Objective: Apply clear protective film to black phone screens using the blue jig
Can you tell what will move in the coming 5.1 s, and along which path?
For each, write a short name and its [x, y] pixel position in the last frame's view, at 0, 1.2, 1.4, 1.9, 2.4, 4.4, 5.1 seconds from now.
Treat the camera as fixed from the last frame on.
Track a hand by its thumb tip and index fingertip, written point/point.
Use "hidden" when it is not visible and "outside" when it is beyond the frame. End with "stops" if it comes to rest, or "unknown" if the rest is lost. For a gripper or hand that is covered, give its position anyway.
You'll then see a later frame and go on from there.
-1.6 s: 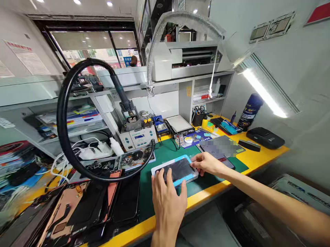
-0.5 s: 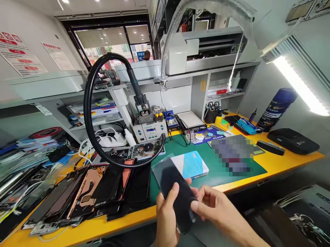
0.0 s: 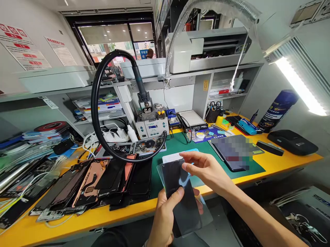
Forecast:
black phone screen (first): [181, 198] [139, 200] [146, 190] [140, 183] [138, 182] stops
clear protective film: [184, 196] [204, 220] [164, 237] [139, 233] [143, 238] [56, 169] [45, 168]
left hand: [184, 186]/[183, 184] [138, 190]/[148, 192] [144, 183]/[153, 180] [131, 207]/[139, 182] [135, 200]/[139, 181] [48, 170]/[42, 168] [59, 185]/[60, 182]
right hand: [182, 164]/[178, 158] [189, 177]/[189, 176] [164, 205]/[166, 208] [147, 206]/[151, 210] [153, 208]/[154, 213] [146, 197]/[143, 199] [146, 198]/[144, 201]

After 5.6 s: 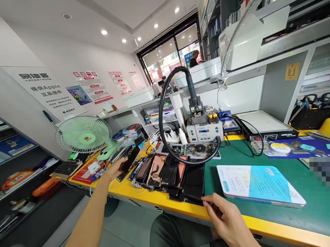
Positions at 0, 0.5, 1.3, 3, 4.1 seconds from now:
black phone screen (second): [129, 161] [130, 172] [279, 186] [252, 172] [255, 178]
left hand: [131, 157]/[131, 157] [126, 164]/[145, 165] [238, 181]/[230, 162] [235, 182]/[236, 166] [234, 186]/[233, 174]
right hand: [205, 204]/[202, 206] [204, 208]/[201, 202] [304, 183]/[306, 187] outside [268, 195]/[256, 177]

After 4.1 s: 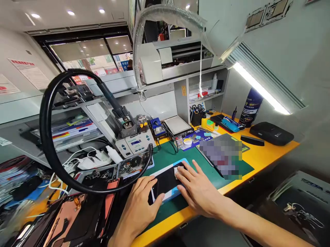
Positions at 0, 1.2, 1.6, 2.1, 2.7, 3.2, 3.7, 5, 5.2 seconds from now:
small white wipe: [177, 172] [179, 179] [175, 182] [182, 170] [178, 162] [162, 174] [150, 179] [180, 179] [162, 188]
left hand: [160, 193]/[159, 181] [161, 195]/[158, 182] [161, 195]/[158, 181] [161, 195]/[158, 181] [161, 194]/[158, 180] [157, 194]/[153, 177] [153, 195]/[151, 178] [152, 192]/[154, 177] [151, 192]/[153, 177]
right hand: [180, 188]/[173, 175] [182, 200]/[177, 181] [179, 205]/[173, 185] [184, 183]/[179, 169] [177, 178]/[176, 163] [161, 192]/[158, 175] [153, 200]/[148, 186] [180, 200]/[174, 182] [164, 216]/[162, 190]

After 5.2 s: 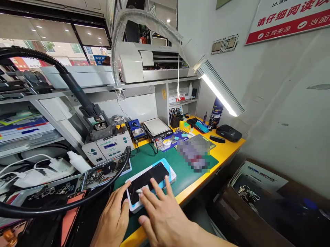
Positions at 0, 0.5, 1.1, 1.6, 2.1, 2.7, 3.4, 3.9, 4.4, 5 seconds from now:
small white wipe: [140, 191] [149, 187] [163, 175] [162, 171] [139, 188] [157, 175] [126, 187] [138, 176] [162, 170] [162, 173]
left hand: [126, 199]/[130, 182] [128, 197]/[131, 182] [134, 199]/[131, 182] [134, 199]/[131, 183] [134, 199]/[131, 183] [133, 201]/[132, 182] [127, 204]/[127, 182] [132, 202]/[128, 182] [133, 200]/[129, 182] [121, 200]/[129, 184]
right hand: [141, 220]/[139, 194] [151, 212]/[146, 191] [169, 192]/[162, 178] [162, 182]/[159, 171] [144, 204]/[141, 186] [155, 191]/[152, 178] [126, 202]/[124, 187] [140, 191]/[137, 179] [165, 182]/[160, 170] [123, 237]/[121, 208]

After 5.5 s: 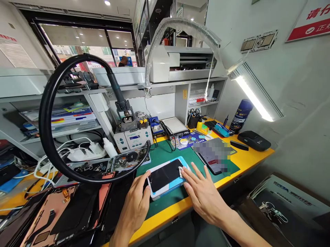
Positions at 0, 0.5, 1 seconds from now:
small white wipe: [181, 171] [162, 166] [147, 179]
left hand: [147, 185]/[151, 172] [152, 191]/[152, 172] [147, 197]/[148, 170]
right hand: [185, 186]/[179, 172] [162, 178]/[159, 167] [144, 202]/[138, 187]

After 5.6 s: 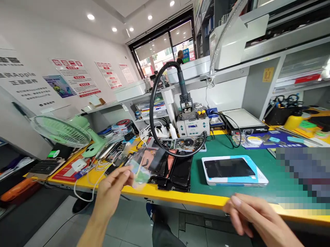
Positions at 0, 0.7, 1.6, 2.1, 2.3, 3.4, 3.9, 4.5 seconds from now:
clear protective film: [142, 165] [227, 162] [227, 163] [227, 163] [227, 163] [227, 163] [225, 163] [225, 163]
left hand: [128, 173]/[130, 168] [201, 164]/[208, 162] [203, 171]/[211, 166] [202, 175]/[209, 169] [202, 174]/[209, 170] [202, 175]/[211, 171] [203, 174]/[211, 171] [203, 174]/[212, 173]
right hand: [229, 200]/[238, 228] [241, 154]/[240, 157] [242, 157]/[245, 162] stops

